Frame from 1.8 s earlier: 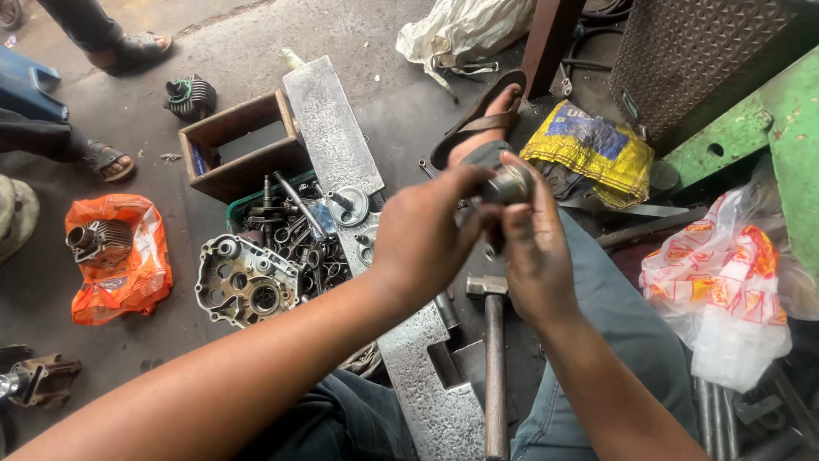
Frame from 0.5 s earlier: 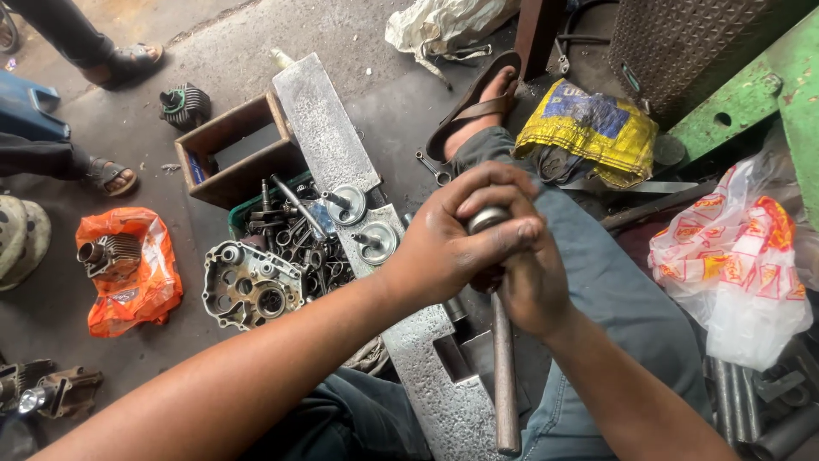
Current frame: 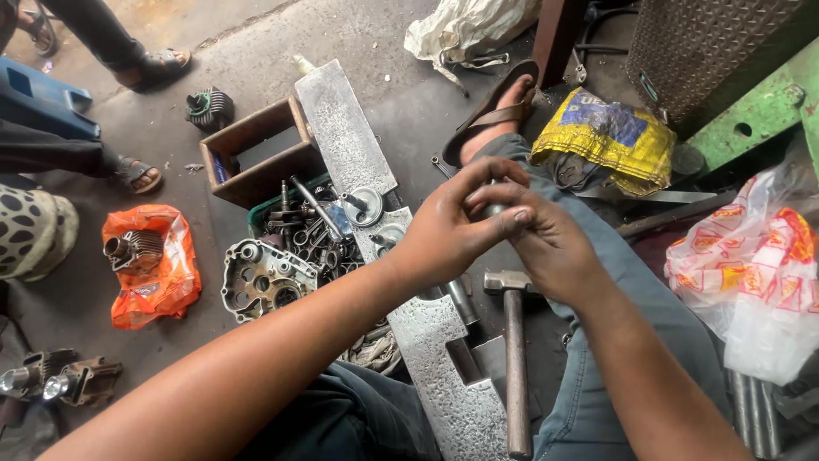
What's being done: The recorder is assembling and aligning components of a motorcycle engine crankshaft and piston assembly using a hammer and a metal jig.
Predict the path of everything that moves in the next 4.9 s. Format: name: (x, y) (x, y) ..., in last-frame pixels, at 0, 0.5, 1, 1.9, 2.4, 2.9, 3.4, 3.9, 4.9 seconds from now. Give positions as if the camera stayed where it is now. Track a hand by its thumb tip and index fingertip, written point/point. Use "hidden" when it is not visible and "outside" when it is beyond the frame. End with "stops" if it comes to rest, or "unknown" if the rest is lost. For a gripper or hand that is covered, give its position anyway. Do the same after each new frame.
steel connecting rod: (495, 218) (497, 212) (499, 210) (479, 292) (467, 299) (483, 283) (517, 275) (446, 328) (436, 316)
crankshaft half (round web with shaft): (362, 205) (362, 205) (362, 205) (362, 205) (362, 205) (362, 205) (362, 205) (362, 205) (399, 193)
short steel crank pin: hidden hidden hidden hidden (474, 281) (496, 261) (464, 228) hidden hidden
small needle roller bearing: hidden hidden hidden hidden hidden hidden hidden (434, 325) (417, 311)
left hand: (529, 214)/(527, 183) (551, 189)/(513, 187) (545, 204)/(521, 182) (474, 124)/(482, 99) unknown
right hand: (499, 217)/(479, 203) (483, 218)/(489, 196) (493, 217)/(491, 198) (485, 289)/(472, 271) (477, 298)/(460, 289) (486, 293)/(472, 275) (520, 252)/(508, 247) (449, 322)/(457, 314) (417, 222)/(414, 209)

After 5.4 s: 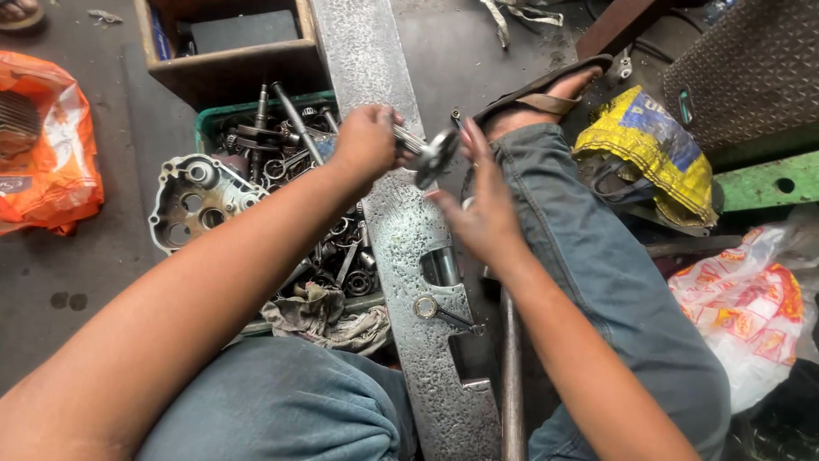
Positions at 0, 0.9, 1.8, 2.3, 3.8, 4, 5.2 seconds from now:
crankshaft half (round web with shaft): (435, 156) (409, 154) (415, 154) (415, 154) (416, 150) (430, 154) (430, 154)
crankshaft half (round web with shaft): (468, 207) (506, 229) stops
short steel crank pin: hidden (479, 174) (422, 221) (418, 232) (398, 145) (403, 150) (406, 150)
left hand: (390, 110)/(401, 123) (381, 136)/(376, 141) (422, 205)/(426, 194) (389, 224)/(399, 202) (413, 154)/(392, 136) (408, 162)/(397, 135) (405, 160)/(412, 137)
right hand: (440, 183)/(467, 132) (479, 184)/(493, 175) (448, 219)/(439, 214) (412, 248)/(416, 212) (434, 148)/(428, 157) (475, 191)/(467, 186) (508, 295)/(523, 277)

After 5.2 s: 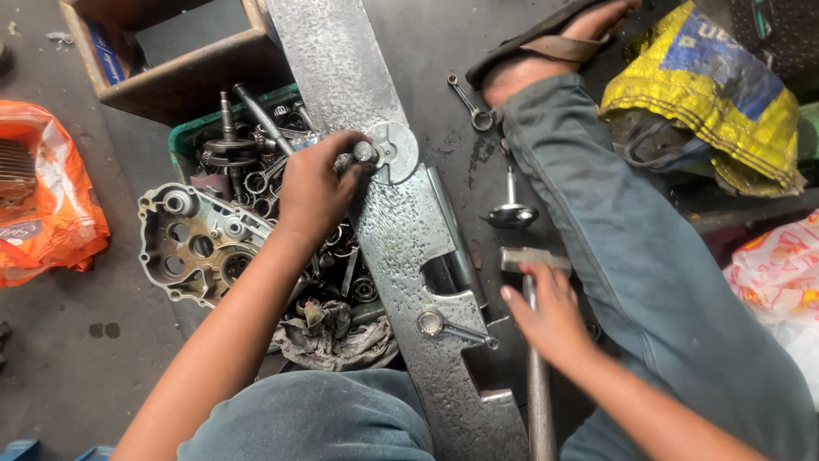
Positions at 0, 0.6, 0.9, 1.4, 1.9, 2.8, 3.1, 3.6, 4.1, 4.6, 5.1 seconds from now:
sledge hammer with wooden handle: (537, 343) (533, 342) (569, 338) (444, 167) (467, 147) (440, 258) (405, 62) (425, 141) (453, 185) (461, 240) (460, 241)
short steel crank pin: (365, 152) (368, 151) (367, 150) (376, 156) (384, 157) (381, 160) (379, 161) (377, 159) (379, 163) hidden hidden
left hand: (363, 167)/(366, 138) (368, 167)/(366, 140) (373, 168)/(367, 143) (386, 171)/(376, 145) (391, 174)/(387, 152) (385, 175)/(381, 153) (385, 178)/(380, 152) (383, 176)/(377, 150) (384, 178)/(377, 155) (384, 183)/(376, 162) (381, 184)/(373, 159)
right hand: (508, 295)/(525, 271) (519, 281)/(524, 290) (534, 281)/(536, 289) (424, 216)/(442, 111) (416, 199)/(437, 104) (380, 227)/(381, 177) (350, 141)/(370, 126) (382, 198)/(381, 143) (409, 215)/(421, 156) (406, 247)/(417, 190) (397, 225)/(407, 173)

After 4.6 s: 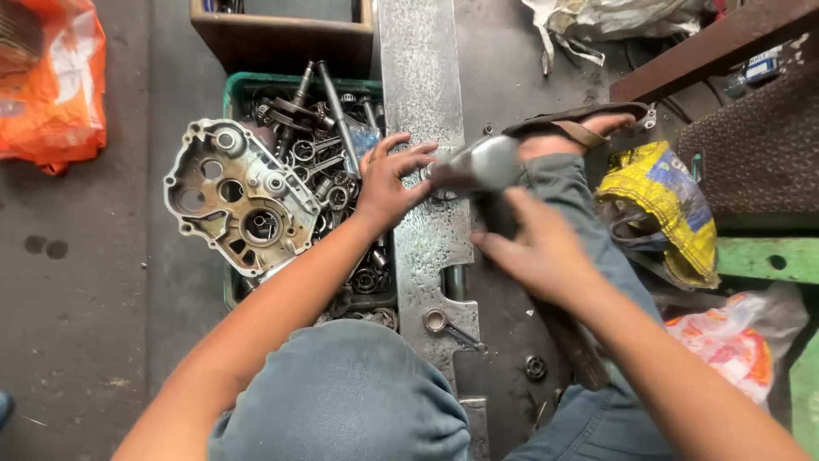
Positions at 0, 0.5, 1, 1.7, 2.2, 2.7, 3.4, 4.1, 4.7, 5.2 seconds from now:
sledge hammer with wooden handle: (518, 243) (510, 245) (487, 211) (537, 234) (505, 240) (493, 230) (510, 243) (549, 189) (554, 153) (558, 315)
right hand: (478, 236)/(493, 196) (467, 219)/(481, 181) (465, 203)/(471, 172) (499, 219)/(516, 179) (470, 212)/(485, 169) (456, 207)/(467, 167) (478, 226)/(495, 185) (497, 208)/(525, 171) (503, 173)/(515, 149) (522, 280)/(532, 257)

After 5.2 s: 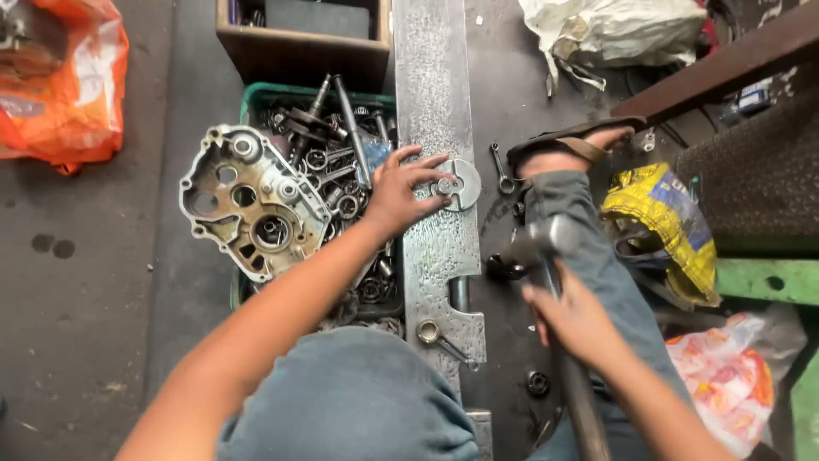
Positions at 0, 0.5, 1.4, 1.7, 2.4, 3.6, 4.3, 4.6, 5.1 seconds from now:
sledge hammer with wooden handle: (561, 327) (544, 385) (525, 384) stops
steel connecting rod: (444, 343) (444, 343) (444, 343) (444, 343) (444, 343) (486, 171) stops
short steel crank pin: (443, 186) (463, 179) stops
small needle roller bearing: (427, 330) (427, 330) (460, 212) (470, 176) hidden hidden (460, 179) stops
left hand: (446, 197)/(449, 173) (433, 286)/(436, 274) (460, 280)/(467, 275) (471, 184)/(478, 162) (464, 185)/(471, 176) (431, 164)/(414, 133) (453, 173)/(413, 125) (449, 174)/(399, 140) (439, 181)/(410, 133)
right hand: (526, 291)/(535, 269) (518, 352)/(536, 334) (514, 341)/(516, 322) (513, 341)/(515, 324) (512, 340)/(513, 320) (492, 177)/(497, 175) (493, 169)/(500, 169) (483, 169)/(495, 165) (477, 177)/(488, 177)

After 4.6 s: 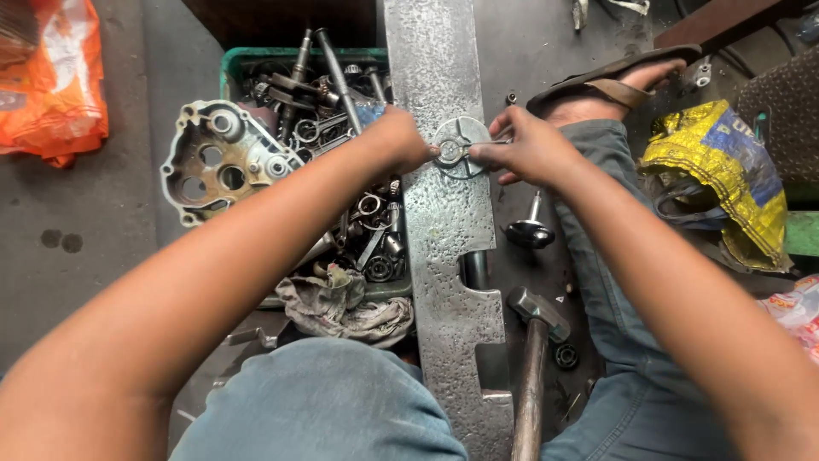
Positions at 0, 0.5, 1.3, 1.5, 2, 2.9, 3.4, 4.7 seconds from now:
crankshaft half (round web with shaft): (530, 232) (530, 232) (530, 232) (530, 232) (529, 236) (510, 259) (541, 212) (471, 148)
left hand: (440, 150)/(386, 115) (432, 157)/(399, 105) (417, 162)/(399, 123) (433, 166)/(386, 111) (433, 187)/(440, 129) (420, 192)/(458, 157) (510, 275)/(558, 220) (270, 91)/(262, 85)
right hand: (475, 142)/(491, 136) (470, 152)/(485, 150) (465, 164)/(491, 159) (477, 164)/(502, 154) (521, 241)/(531, 251) (498, 251)/(508, 252) (555, 204)/(529, 194) (464, 175)/(473, 115)

